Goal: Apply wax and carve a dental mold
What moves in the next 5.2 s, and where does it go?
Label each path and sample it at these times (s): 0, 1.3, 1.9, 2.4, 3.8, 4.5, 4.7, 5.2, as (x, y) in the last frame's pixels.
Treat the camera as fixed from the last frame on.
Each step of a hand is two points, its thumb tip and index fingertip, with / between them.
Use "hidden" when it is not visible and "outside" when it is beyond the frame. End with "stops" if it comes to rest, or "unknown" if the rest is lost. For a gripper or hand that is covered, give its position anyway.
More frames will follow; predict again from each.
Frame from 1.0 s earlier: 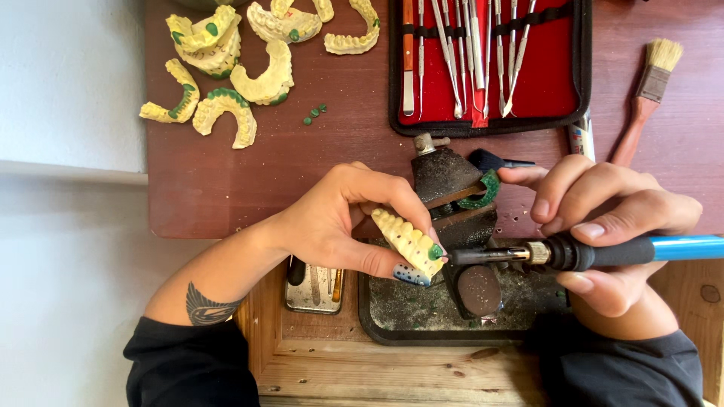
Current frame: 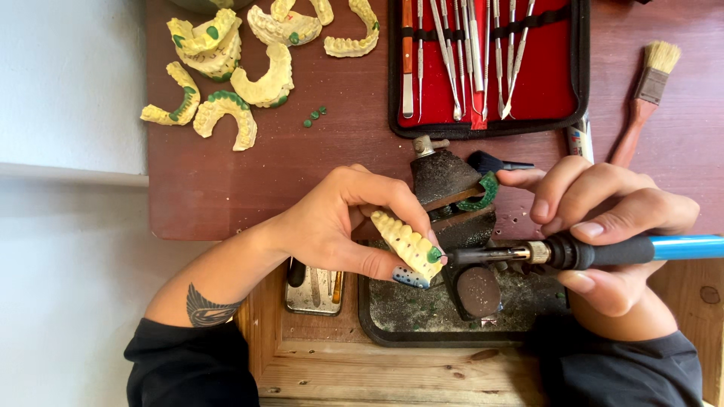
yellow dental mold with green wax: (408, 245) (408, 246) (408, 247) (408, 246) (408, 247) (384, 254) (383, 256) (390, 254)
blue-handled pen torch: (594, 252) (591, 251) (593, 251) (593, 251) (593, 252) (656, 205) (666, 181) (643, 185)
left hand: (401, 273)/(429, 237) (403, 274)/(427, 238) (400, 276)/(429, 240) (399, 277)/(430, 241) (401, 278)/(429, 242) (397, 288)/(416, 251) stops
right hand: (571, 273)/(589, 239) (572, 273)/(591, 234) (573, 272)/(589, 237) (573, 274)/(596, 233) (570, 272)/(585, 237) (655, 229)/(674, 188) (657, 205)/(679, 160) (639, 206)/(656, 167)

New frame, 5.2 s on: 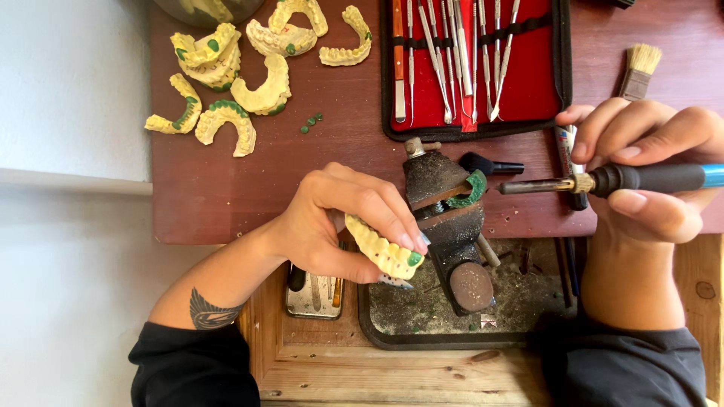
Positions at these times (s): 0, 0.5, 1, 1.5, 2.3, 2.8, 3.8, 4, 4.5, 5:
yellow dental mold with green wax: (384, 249) (395, 252) (394, 254) (385, 253) (388, 266) stops
blue-handled pen torch: (624, 180) (624, 175) (623, 174) (623, 174) (579, 250) (572, 251) stops
left hand: (388, 282)/(407, 245) (395, 277)/(423, 245) (398, 280)/(421, 248) (392, 279)/(411, 246) stops
right hand: (621, 200)/(635, 161) (609, 188)/(623, 157) (608, 188)/(621, 155) (607, 184)/(619, 155) (556, 273)/(567, 237) (549, 276)/(561, 237) (551, 273)/(568, 235) (552, 272)/(567, 234) (551, 276)/(565, 239) (551, 277)/(570, 235)

